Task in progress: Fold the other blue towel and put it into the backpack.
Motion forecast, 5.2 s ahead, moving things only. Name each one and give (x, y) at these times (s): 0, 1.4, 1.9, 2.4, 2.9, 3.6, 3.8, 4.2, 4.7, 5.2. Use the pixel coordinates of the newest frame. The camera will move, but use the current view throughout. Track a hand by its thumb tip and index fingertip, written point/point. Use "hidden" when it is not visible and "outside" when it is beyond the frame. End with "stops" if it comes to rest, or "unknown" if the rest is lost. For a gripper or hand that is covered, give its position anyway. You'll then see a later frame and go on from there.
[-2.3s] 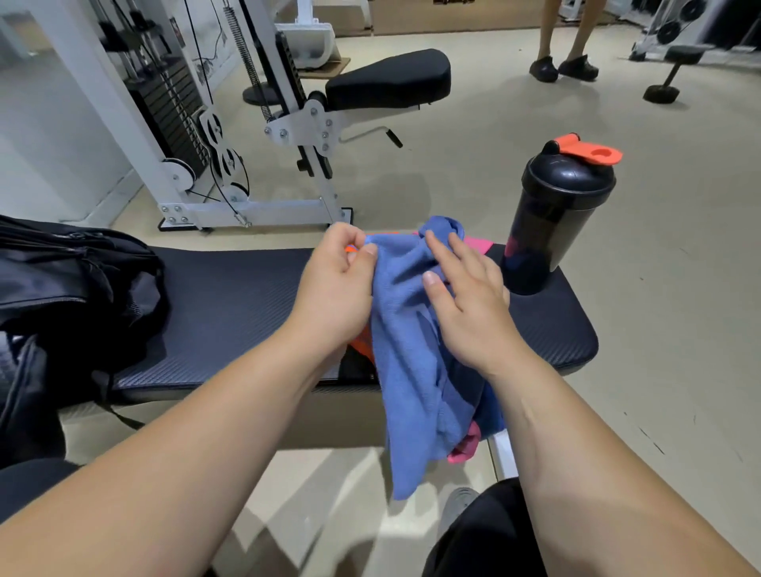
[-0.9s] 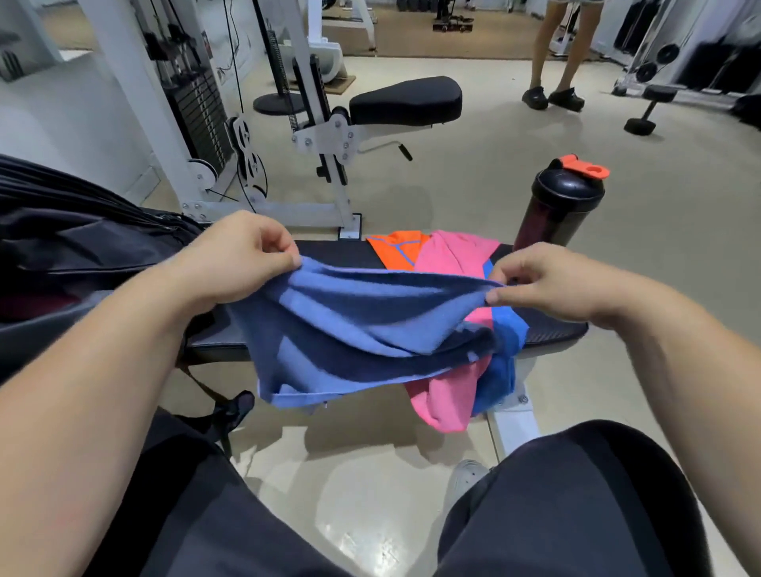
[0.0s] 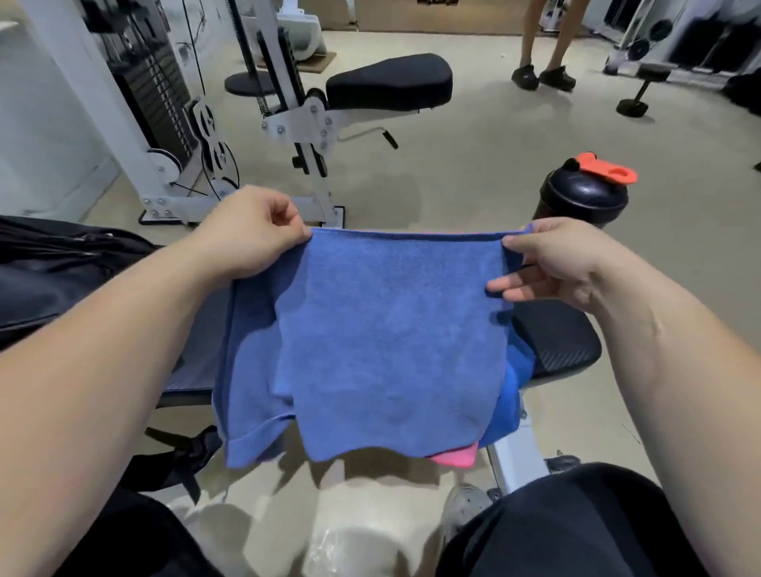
blue towel: (375, 339) (379, 341) (379, 345) (384, 340) (404, 325) (384, 350) (379, 352) (419, 316) (309, 344) (316, 342)
left hand: (309, 228)/(295, 240) (257, 334)/(237, 319) (251, 333)/(245, 339) (254, 325)/(258, 320) (292, 353)/(268, 350) (260, 324)/(246, 318) (257, 305)/(259, 293) (305, 336)/(308, 330) (181, 360)/(160, 371) (209, 341)/(207, 340)
right hand: (503, 245)/(501, 243) (413, 294)/(428, 258) (377, 320)/(387, 280) (375, 313)/(387, 275) (311, 339)/(306, 318) (359, 269)/(359, 275) (338, 272)/(344, 262) (315, 300)/(334, 313) (273, 217)/(264, 217) (268, 211)/(256, 213)

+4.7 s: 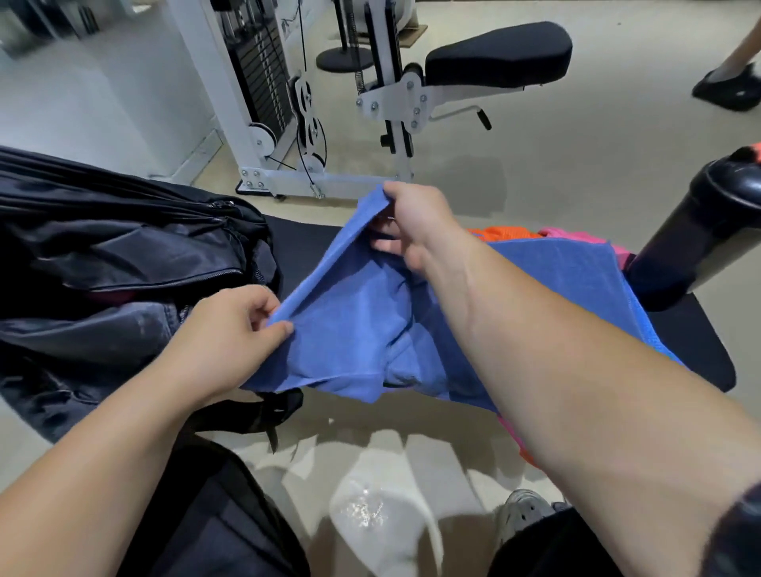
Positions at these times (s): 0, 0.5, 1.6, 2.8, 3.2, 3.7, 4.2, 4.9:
blue towel: (404, 327) (412, 326) (476, 296) (496, 294) (422, 292) (397, 303) (406, 311) (401, 307)
left hand: (289, 325)/(273, 333) (318, 312)/(317, 311) (529, 364)/(539, 341) (377, 353)/(392, 340) (295, 324)/(316, 307) (398, 345)/(381, 339) (440, 377)/(436, 371) (423, 370)/(425, 375)
right hand: (380, 196)/(372, 196) (373, 189)/(362, 190) (542, 239)/(517, 207) (376, 261)/(391, 260) (323, 247)/(336, 218) (407, 224)/(407, 220) (441, 275)/(442, 261) (423, 274)/(433, 267)

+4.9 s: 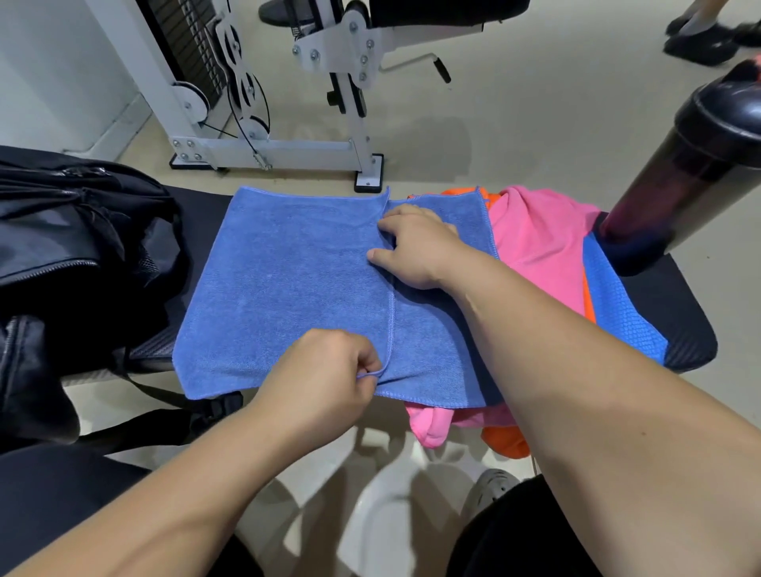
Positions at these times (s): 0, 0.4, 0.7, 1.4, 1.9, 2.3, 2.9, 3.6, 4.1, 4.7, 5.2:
blue towel: (339, 292) (384, 255) (378, 295) (379, 299) (370, 300) (367, 323) (377, 329) (377, 326) (375, 318) (372, 307) (367, 275)
left hand: (365, 368)/(368, 373) (408, 318)/(409, 316) (491, 365)/(504, 365) (528, 372)/(504, 387) (387, 324)/(350, 265) (365, 380)/(345, 317) (278, 249)/(287, 232) (278, 240)/(279, 227) (261, 236)/(259, 232) (251, 226)/(236, 208) (248, 157)/(236, 127)
right hand: (365, 250)/(380, 240) (406, 159)/(406, 146) (454, 237)/(471, 242) (460, 249)/(486, 231) (390, 301)/(417, 242) (394, 333)/(418, 292) (472, 235)/(459, 232) (470, 244)/(466, 231) (473, 219)/(471, 216) (489, 201)/(490, 196) (490, 149)/(491, 138)

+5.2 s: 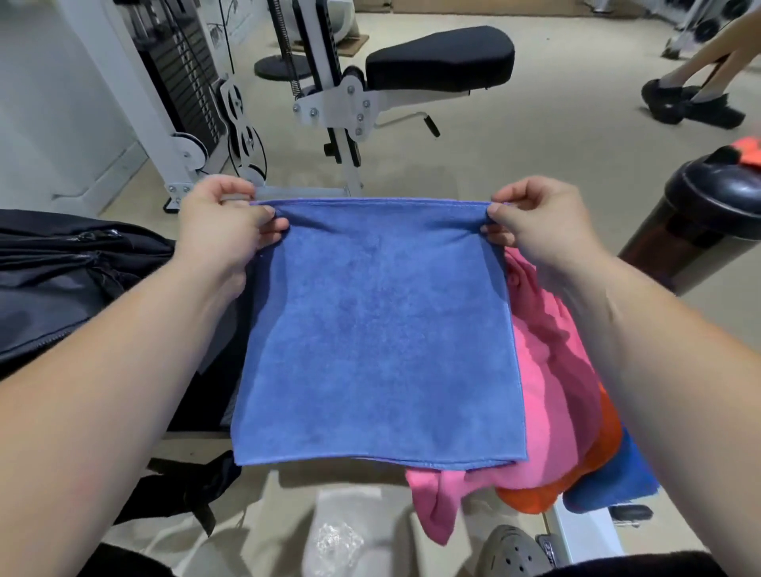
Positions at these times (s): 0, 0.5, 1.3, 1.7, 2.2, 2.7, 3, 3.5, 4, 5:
blue towel: (380, 333) (378, 358) (382, 383) (368, 372) (367, 376) (371, 376) (375, 379) (385, 379) (297, 369) (394, 368)
left hand: (262, 220)/(253, 193) (252, 320)/(272, 293) (272, 399)/(246, 422) (285, 389)/(283, 337) (289, 393)/(285, 328) (282, 374)/(285, 341) (279, 382)/(285, 349) (285, 378)/(299, 339) (166, 360)/(164, 286) (415, 360)/(399, 306)
right hand: (495, 212)/(497, 204) (503, 330)/(496, 312) (475, 449)/(504, 431) (357, 380)/(363, 321) (335, 387)/(349, 318) (348, 373)/(358, 318) (352, 376)/(361, 320) (368, 376)/(384, 319) (328, 386)/(344, 326) (439, 350)/(431, 334)

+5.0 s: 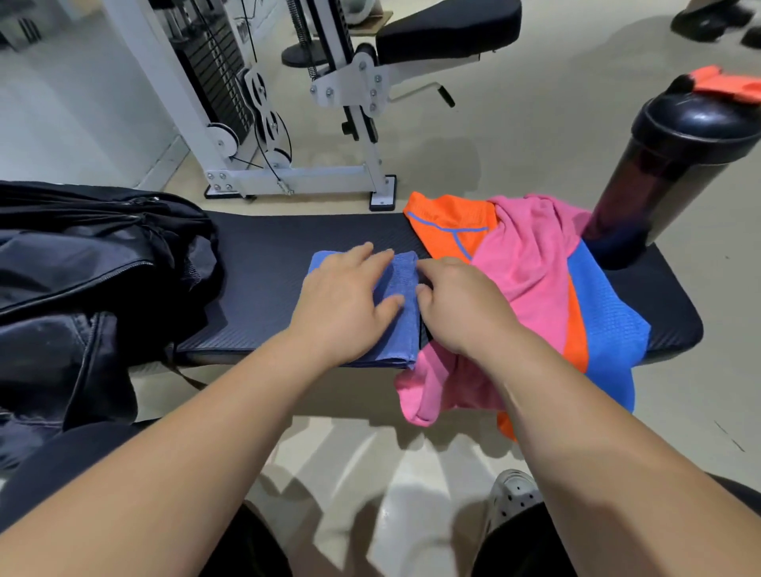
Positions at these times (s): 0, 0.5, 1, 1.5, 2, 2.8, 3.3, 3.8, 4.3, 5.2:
blue towel: (383, 303) (363, 311) (350, 332) (351, 333) (350, 267) (367, 276) (368, 285) (335, 345) (232, 321) outside
black backpack: (95, 303) (95, 303) (95, 303) (95, 303) (95, 303) (95, 303) (95, 303) (95, 303) (95, 303) outside
left hand: (398, 294)/(387, 251) (362, 327)/(353, 274) (345, 336)/(329, 267) (337, 329)/(317, 300) (327, 266)/(317, 246) (360, 261)/(358, 234) (361, 270)/(354, 240) (337, 351)/(338, 281) (234, 334)/(244, 264) outside
right hand: (422, 287)/(418, 277) (389, 304)/(387, 271) (379, 314)/(402, 309) (367, 333)/(367, 272) (354, 279)/(370, 237) (359, 279)/(375, 250) (375, 286)/(382, 245) (360, 324)/(350, 278) (254, 259)/(253, 208) outside

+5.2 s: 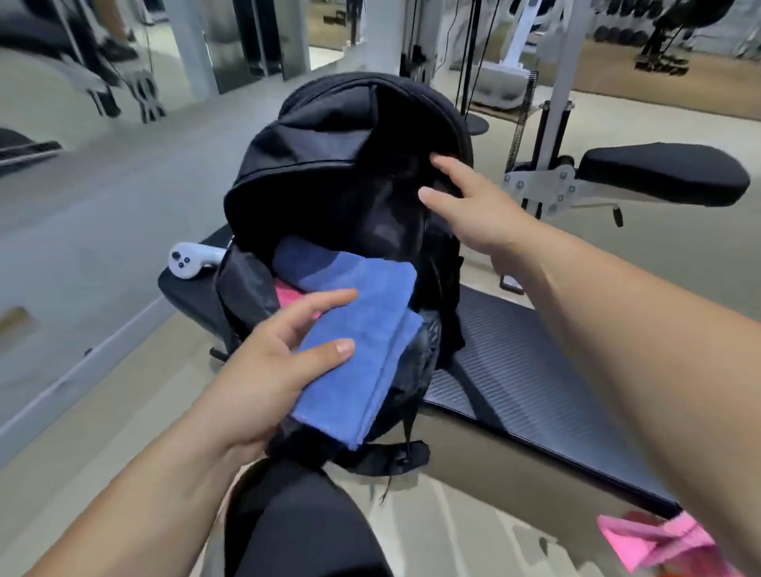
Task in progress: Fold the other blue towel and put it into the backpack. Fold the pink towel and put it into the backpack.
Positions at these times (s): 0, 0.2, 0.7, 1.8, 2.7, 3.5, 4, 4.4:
blue towel: (357, 345) (329, 272) (399, 298) (408, 306) hidden hidden hidden hidden
pink towel: (666, 545) (666, 545) (666, 545) (666, 545) outside outside outside outside
black backpack: (345, 250) (355, 260) (342, 257) (342, 271) (521, 368) stops
left hand: (362, 353)/(358, 296) (330, 269)/(329, 234) (408, 301)/(410, 275) (410, 307)/(415, 284) (760, 501)/(715, 478) (744, 453)/(752, 461) outside (748, 535)/(754, 526)
right hand: (421, 189)/(427, 154) (425, 179)/(433, 147) (437, 202)/(444, 160) (471, 250)/(462, 203) outside outside outside (755, 480)/(712, 425)

